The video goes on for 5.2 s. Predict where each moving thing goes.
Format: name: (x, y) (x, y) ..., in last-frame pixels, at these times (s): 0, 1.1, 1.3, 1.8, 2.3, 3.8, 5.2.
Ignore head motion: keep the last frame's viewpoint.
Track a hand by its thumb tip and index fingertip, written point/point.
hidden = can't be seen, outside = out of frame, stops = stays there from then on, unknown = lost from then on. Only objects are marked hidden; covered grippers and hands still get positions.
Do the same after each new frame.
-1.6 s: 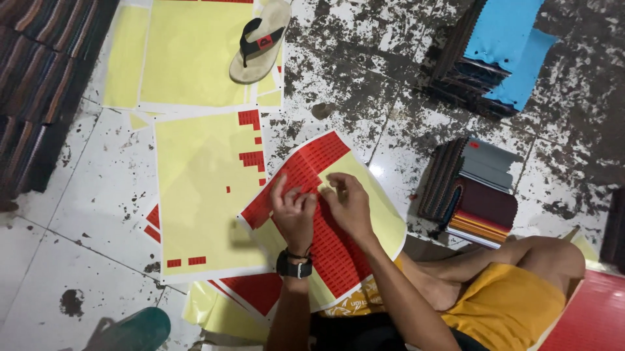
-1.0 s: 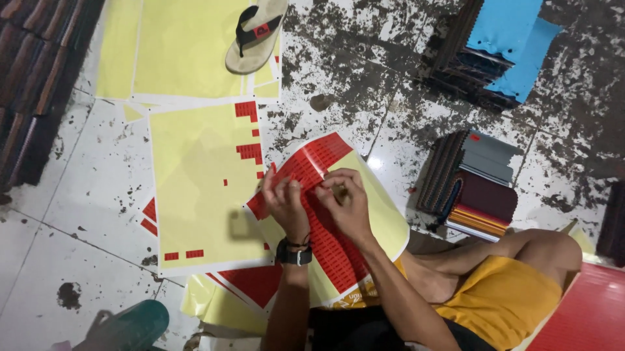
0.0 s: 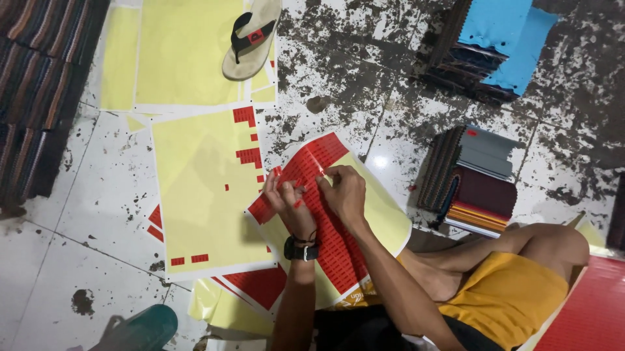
fabric swatch book with blue cover: (474, 180) (477, 187) (477, 186) (473, 185) (493, 183) (479, 188) (480, 188)
small red stickers: (296, 190) (394, 168) (413, 169) (432, 162) (438, 155) hidden hidden
left hand: (285, 184)/(270, 174) (392, 160)/(377, 136) (413, 157)/(405, 136) (437, 143)/(439, 131) (444, 143)/(453, 133) (453, 140)/(470, 137) (444, 139)/(469, 130)
right hand: (318, 180)/(326, 175) (482, 145)/(484, 136) (482, 142)/(487, 142) (479, 143)/(484, 142) (483, 158)/(484, 153) (476, 144)/(473, 145) (473, 145)/(470, 144)

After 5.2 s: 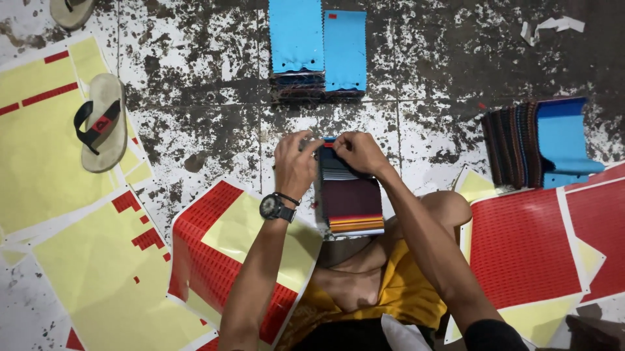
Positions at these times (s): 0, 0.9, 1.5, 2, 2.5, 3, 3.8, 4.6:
left hand: (305, 157)/(321, 141) (309, 150)/(317, 129) (303, 154)/(315, 145) (314, 154)/(325, 149) (309, 150)/(314, 128) (314, 147)/(321, 129) (316, 157)/(330, 149) (301, 156)/(313, 148)
right hand: (336, 150)/(335, 149) (340, 153)/(337, 146) (334, 145)/(334, 146) (342, 152)/(340, 138) (339, 156)/(335, 152) (334, 157)/(333, 155) (334, 150)/(336, 153) (342, 142)/(349, 148)

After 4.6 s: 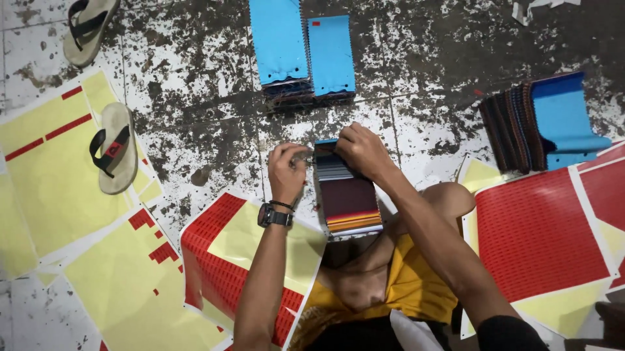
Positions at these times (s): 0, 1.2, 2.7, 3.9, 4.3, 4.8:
left hand: (295, 161)/(306, 152) (296, 146)/(300, 141) (314, 125)/(325, 124) (308, 160)/(322, 151) (304, 160)/(312, 149) (316, 141)/(329, 149)
right hand: (334, 144)/(342, 148) (329, 150)/(329, 153) (320, 161)/(319, 160) (338, 153)/(337, 144) (334, 149)/(336, 144) (337, 160)/(335, 147)

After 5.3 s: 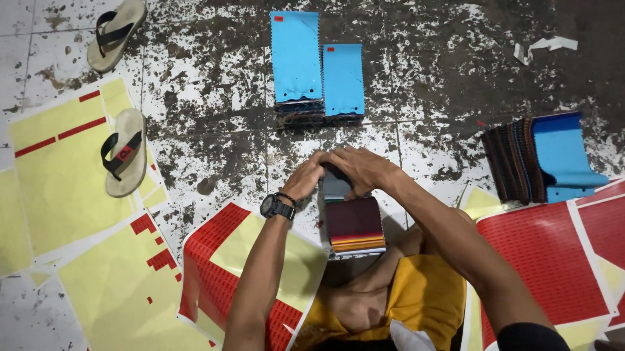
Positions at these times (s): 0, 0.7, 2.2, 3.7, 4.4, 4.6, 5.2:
fabric swatch book with blue cover: (352, 209) (351, 203) (355, 218) (346, 200) (343, 211) (348, 212) (374, 159)
left hand: (324, 170)/(325, 156) (335, 183)/(325, 159) (327, 228)/(347, 199) (336, 165)/(331, 148) (326, 187)/(316, 160) (342, 207)/(320, 164) (356, 194)/(340, 179)
right hand: (347, 202)/(329, 162) (343, 179)/(333, 159) (362, 235)/(358, 227) (346, 159)/(346, 146) (353, 196)/(347, 175) (352, 205)/(351, 178) (391, 140)/(389, 123)

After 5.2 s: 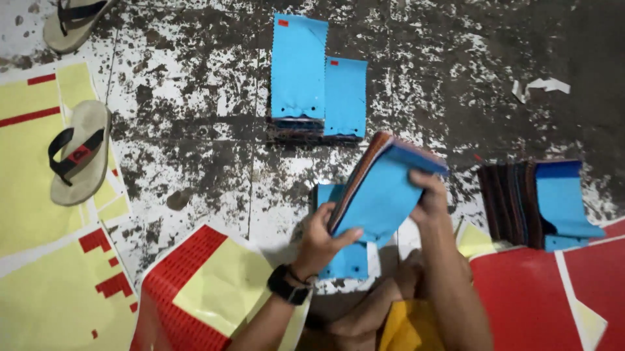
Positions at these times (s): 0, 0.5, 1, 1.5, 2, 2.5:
fabric swatch book with blue cover: (384, 192) (353, 92) stops
stack of fabric swatches with blue cover: (344, 249) (344, 249) (344, 249) (344, 249) (344, 249) (374, 260)
left hand: (364, 233)/(345, 211) (348, 121)/(341, 133) (341, 120)/(325, 138) (340, 124)/(322, 141) (318, 157)/(309, 147) (341, 217)/(320, 201)
right hand: (404, 174)/(403, 154) (357, 62)/(354, 70) (353, 58)/(349, 68) (350, 64)/(360, 33) (368, 105)/(381, 84) (349, 216)/(366, 199)

